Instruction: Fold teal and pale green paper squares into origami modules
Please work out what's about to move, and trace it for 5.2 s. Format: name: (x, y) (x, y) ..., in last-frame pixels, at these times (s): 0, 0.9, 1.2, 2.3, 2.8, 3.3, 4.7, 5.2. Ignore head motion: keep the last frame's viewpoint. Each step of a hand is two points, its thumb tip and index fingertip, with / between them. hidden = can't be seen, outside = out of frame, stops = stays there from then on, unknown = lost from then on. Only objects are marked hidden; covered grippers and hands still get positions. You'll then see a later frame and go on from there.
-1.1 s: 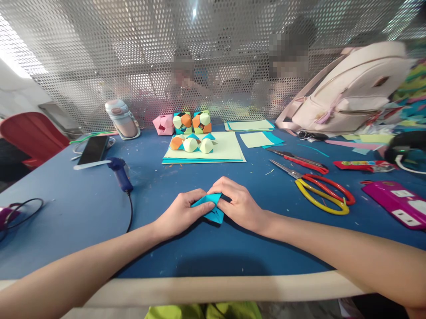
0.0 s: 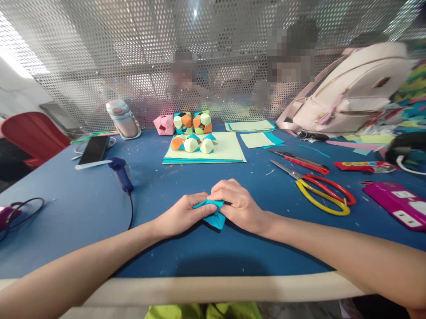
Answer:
teal origami module: (214, 214) (208, 202) (208, 202) (208, 202) (207, 201) (207, 203) stops
left hand: (217, 206)/(217, 215) (208, 194)/(210, 202) (207, 193)/(212, 199) (205, 196)/(207, 193) (201, 197)/(201, 197) (203, 203)/(203, 201) (204, 192)/(206, 201) (205, 193)/(209, 200)
right hand: (216, 200)/(208, 205) (215, 197)/(209, 187) (211, 195)/(212, 194) (213, 195)/(215, 197) (212, 199)/(223, 203) (208, 201)/(213, 202) (211, 193)/(213, 203) (213, 193)/(204, 193)

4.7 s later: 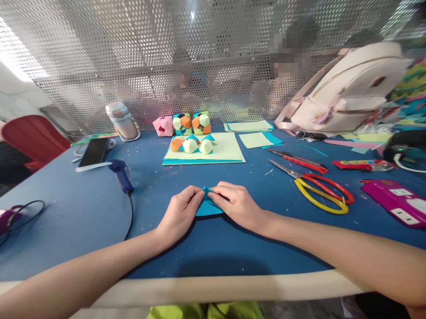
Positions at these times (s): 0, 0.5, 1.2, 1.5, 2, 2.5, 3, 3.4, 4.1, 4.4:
teal origami module: (208, 205) (208, 205) (209, 211) (211, 212) (212, 216) (208, 202) (207, 206) (206, 204) (195, 188) (171, 166)
left hand: (203, 192)/(205, 201) (204, 194)/(209, 200) (208, 197)/(206, 206) (208, 199)/(206, 209) (209, 201)/(208, 210) (204, 193)/(202, 198) (203, 200)/(202, 200) (200, 199)/(199, 200) (193, 183)/(194, 184) (167, 164)/(165, 157)
right hand: (210, 194)/(212, 203) (212, 194)/(203, 194) (212, 195)/(205, 199) (212, 196)/(205, 199) (210, 198)/(206, 202) (211, 193)/(209, 195) (209, 197)/(208, 202) (210, 196)/(205, 197) (211, 193)/(207, 185) (212, 191)/(207, 185)

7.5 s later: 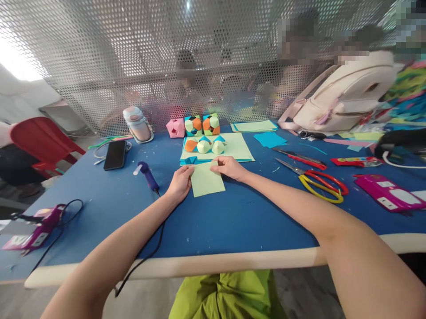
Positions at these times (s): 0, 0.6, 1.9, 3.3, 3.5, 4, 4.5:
left hand: (197, 166)/(198, 168) (206, 175)/(207, 169) (195, 174)/(200, 178) (201, 182)/(204, 182) (203, 185)/(206, 186) (210, 196)/(214, 199) (215, 205)/(213, 201)
right hand: (211, 169)/(212, 168) (212, 168)/(213, 169) (220, 189)/(213, 192) (218, 190)/(215, 191) (218, 190)/(215, 191) (218, 189)/(214, 191) (223, 183)/(215, 181)

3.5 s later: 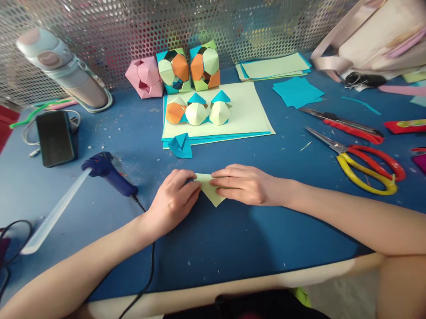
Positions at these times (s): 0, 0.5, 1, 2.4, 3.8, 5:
left hand: (198, 189)/(203, 188) (212, 209)/(217, 208) (220, 221)/(216, 210) (225, 227)/(223, 207) (229, 238)/(221, 202) (221, 236)/(213, 206)
right hand: (223, 195)/(217, 193) (222, 195)/(216, 193) (229, 183)/(216, 179) (214, 233)/(201, 193) (218, 231)/(207, 194) (226, 199)/(211, 183)

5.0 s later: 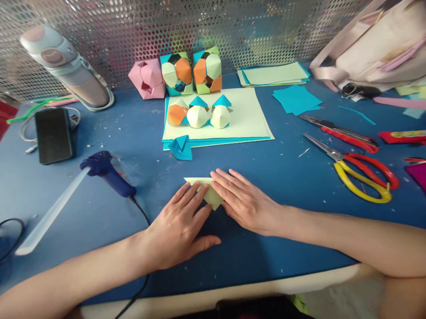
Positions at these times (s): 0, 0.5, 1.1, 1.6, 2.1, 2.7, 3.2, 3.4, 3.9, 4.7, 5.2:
pale green paper square: (212, 191) (212, 190) (212, 191) (212, 190) (213, 190) (215, 190) (210, 175) (213, 186) (229, 205) (223, 188) (223, 195)
left hand: (219, 240)/(211, 209) (221, 243)/(215, 210) (226, 239)/(215, 197) (223, 234)/(212, 199) (211, 232)/(202, 192) (198, 188)/(201, 183) (200, 181)/(197, 182) (208, 190)/(206, 180) (206, 186)/(203, 185) (193, 188)/(202, 183) (193, 186)/(201, 190)
right hand: (225, 203)/(210, 185) (224, 203)/(210, 185) (224, 207)/(207, 185) (220, 211)/(211, 184) (229, 211)/(237, 175) (244, 182)/(247, 174) (234, 169)/(228, 153) (233, 178)/(226, 155) (239, 182)/(221, 157) (232, 178)/(233, 178) (233, 179)/(219, 180)

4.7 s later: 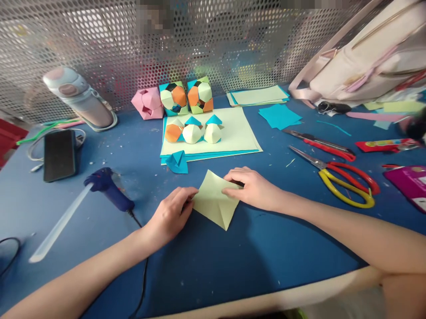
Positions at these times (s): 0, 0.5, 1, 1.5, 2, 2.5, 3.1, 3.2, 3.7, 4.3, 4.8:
pale green paper square: (217, 199) (217, 206) (216, 209) (215, 209) (216, 210) stops
left hand: (189, 200)/(197, 195) (189, 198)/(196, 202) (187, 198)/(191, 205) (186, 200)/(191, 206) (186, 201)/(192, 206) (186, 201)/(192, 206) (187, 200)/(193, 206) (187, 200)/(193, 206) (188, 200)/(193, 206) (189, 202)/(195, 206) (200, 221)/(201, 223)
right hand: (226, 189)/(226, 189) (227, 191)/(214, 192) (226, 207)/(217, 208) (226, 209)/(218, 209) (225, 213)/(220, 213) (224, 213)/(226, 214) (226, 214)/(228, 216) stops

